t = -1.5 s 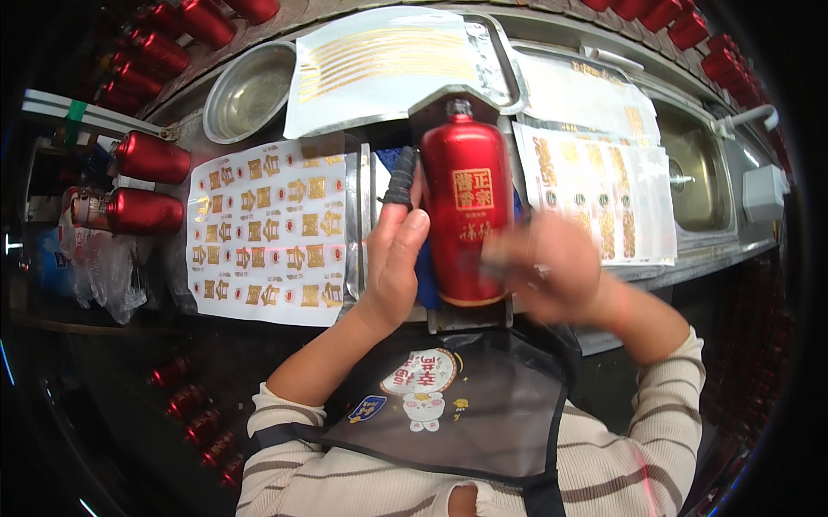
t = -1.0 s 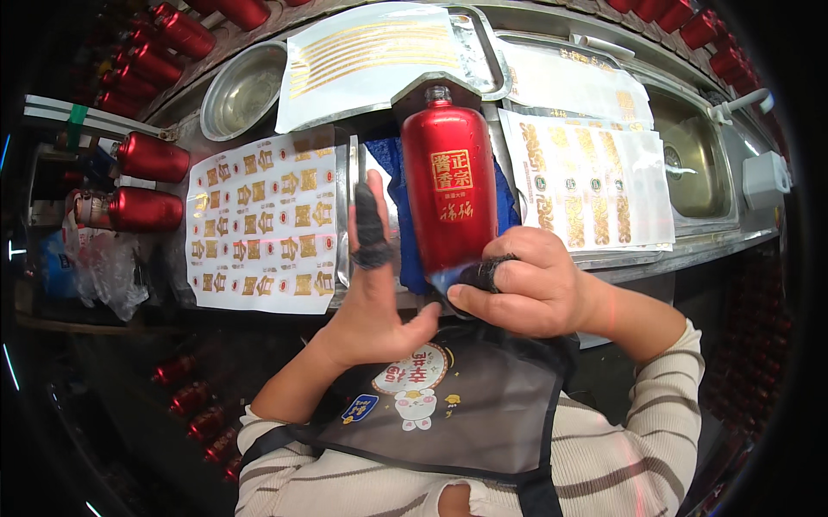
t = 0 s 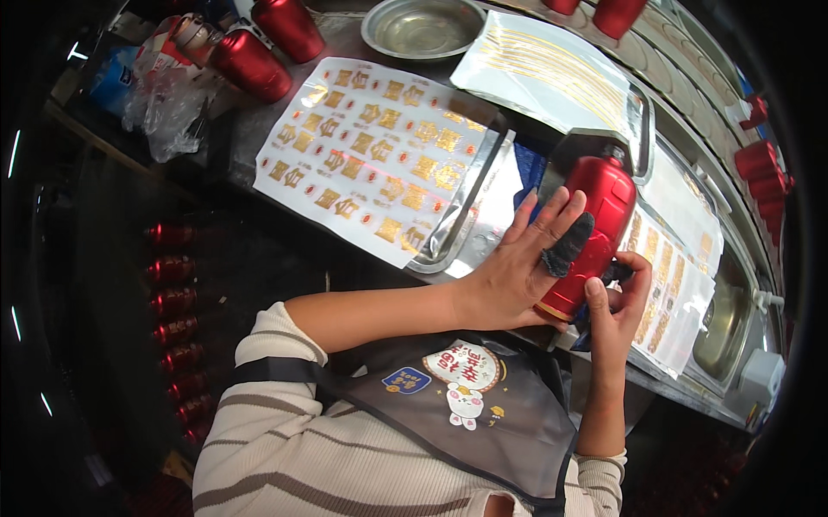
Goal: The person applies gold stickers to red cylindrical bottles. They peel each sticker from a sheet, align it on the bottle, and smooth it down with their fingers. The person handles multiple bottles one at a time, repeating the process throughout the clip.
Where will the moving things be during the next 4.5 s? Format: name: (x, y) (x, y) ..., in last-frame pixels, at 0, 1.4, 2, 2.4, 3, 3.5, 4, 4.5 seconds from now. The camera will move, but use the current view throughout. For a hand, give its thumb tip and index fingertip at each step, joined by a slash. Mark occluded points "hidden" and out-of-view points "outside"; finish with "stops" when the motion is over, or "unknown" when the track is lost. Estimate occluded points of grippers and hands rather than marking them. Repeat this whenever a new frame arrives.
dark blue scraper: (593, 323) (609, 326) (606, 332) (607, 341) (593, 329) (590, 303) (586, 310) (606, 296)
gold two-character sticker: hidden (321, 71) (418, 50) (403, 32) (595, 245) (583, 225) (581, 222) (591, 224)
left hand: (558, 325)/(597, 232) (311, 46)/(305, 38) (406, 33)/(401, 15) (396, 7)/(386, 5) (603, 195)/(616, 169) (609, 176)/(605, 161) (593, 152)/(582, 142) (581, 249)/(568, 197)
right hand: (588, 276)/(617, 253) (619, 282)/(624, 263) (617, 286)/(626, 267) (577, 323)/(617, 268) (567, 321)/(606, 251) (589, 252)/(617, 223) (592, 253)/(617, 224) (600, 257)/(638, 210)

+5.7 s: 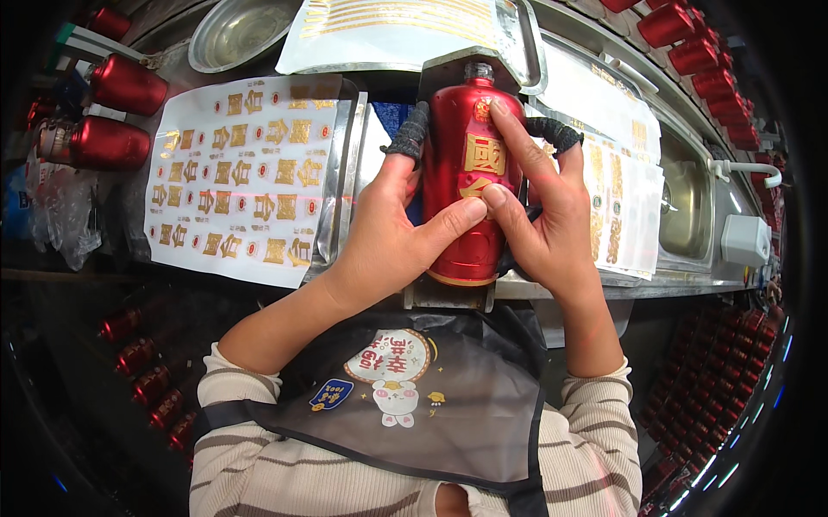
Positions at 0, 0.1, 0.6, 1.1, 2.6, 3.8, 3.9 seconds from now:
dark blue scraper: (515, 248) (515, 248) (514, 247) (525, 204) (540, 188) (525, 251) (525, 251)
left hand: (479, 209)/(443, 139) (480, 209)/(445, 139) (481, 215)/(443, 140) (479, 107)/(456, 91) (485, 86)/(465, 92) (458, 186)/(434, 128) (458, 186)/(433, 128)
right hand: (484, 192)/(496, 114) (484, 193)/(495, 115) (487, 197)/(497, 115) (503, 118)/(512, 98) (506, 106)/(513, 99) (507, 184)/(523, 125) (507, 184)/(524, 125)

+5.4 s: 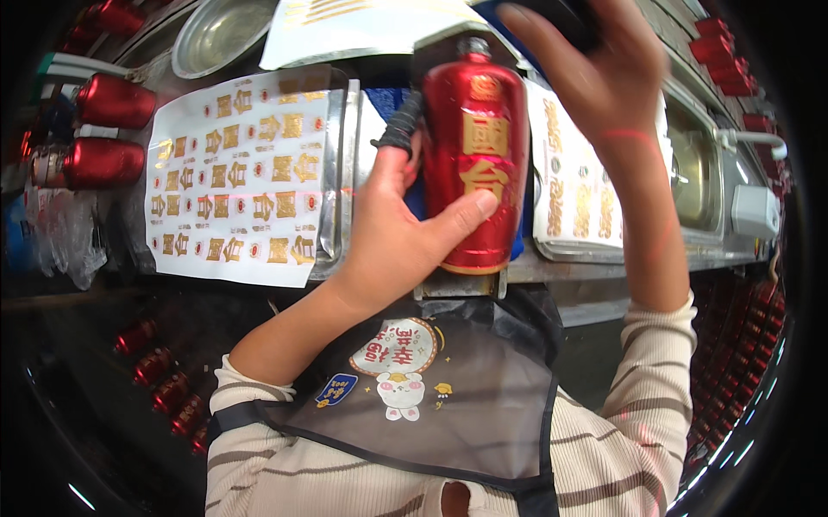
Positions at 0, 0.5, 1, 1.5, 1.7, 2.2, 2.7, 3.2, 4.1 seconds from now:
dark blue scraper: (533, 23) (563, 79) (518, 232) (554, 174) (537, 253) (505, 244) (504, 238) (550, 198) (521, 216)
gold two-character sticker: (484, 146) (490, 145) (472, 140) (469, 136) (468, 140) (474, 148) (474, 145) (477, 135) (476, 131)
left hand: (492, 204)/(443, 126) (493, 200)/(446, 133) (465, 175)/(425, 105) (478, 223)/(480, 180) (469, 237)/(462, 188) (429, 162)/(411, 143) (464, 101)/(425, 112) (462, 186)/(447, 159) (469, 150)/(449, 126)
right hand: (513, 23)/outside (549, 81)/(563, 52) (502, 241)/(532, 216) (563, 159)/(565, 149) (526, 181)/(530, 180) (478, 188)/(522, 159) (476, 185)/(519, 155) (570, 142)/(551, 137) (515, 208)/(536, 189)

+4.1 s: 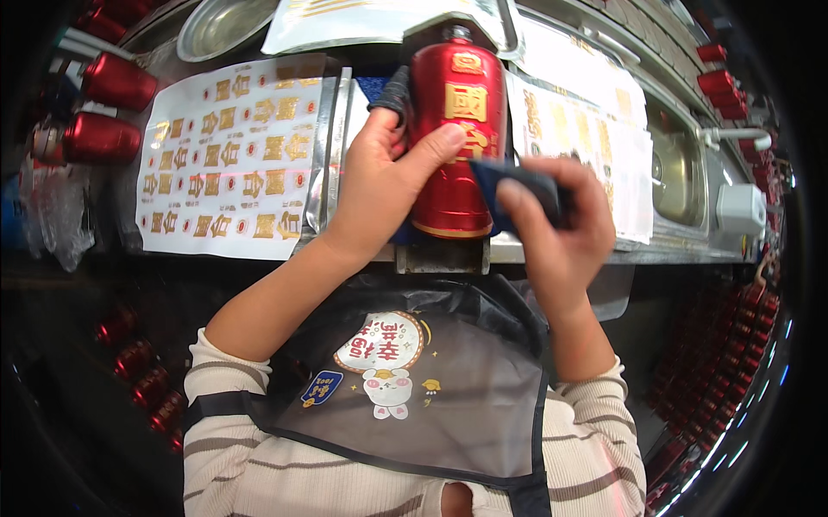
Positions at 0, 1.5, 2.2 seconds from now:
red cylindrical bottle: (457, 136) (437, 140) (437, 140)
dark blue scraper: (511, 191) (631, 239) (674, 213)
gold two-character sticker: (466, 112) (429, 121) (429, 121)
narrow gold sticker with round emblem: (607, 171) (607, 171) (663, 182)
left hand: (459, 126)/(440, 109) (383, 124)/(376, 105) (360, 122)/(357, 103)
right hand: (505, 184)/(525, 164) (617, 204)/(656, 183) (665, 188)/(670, 191)

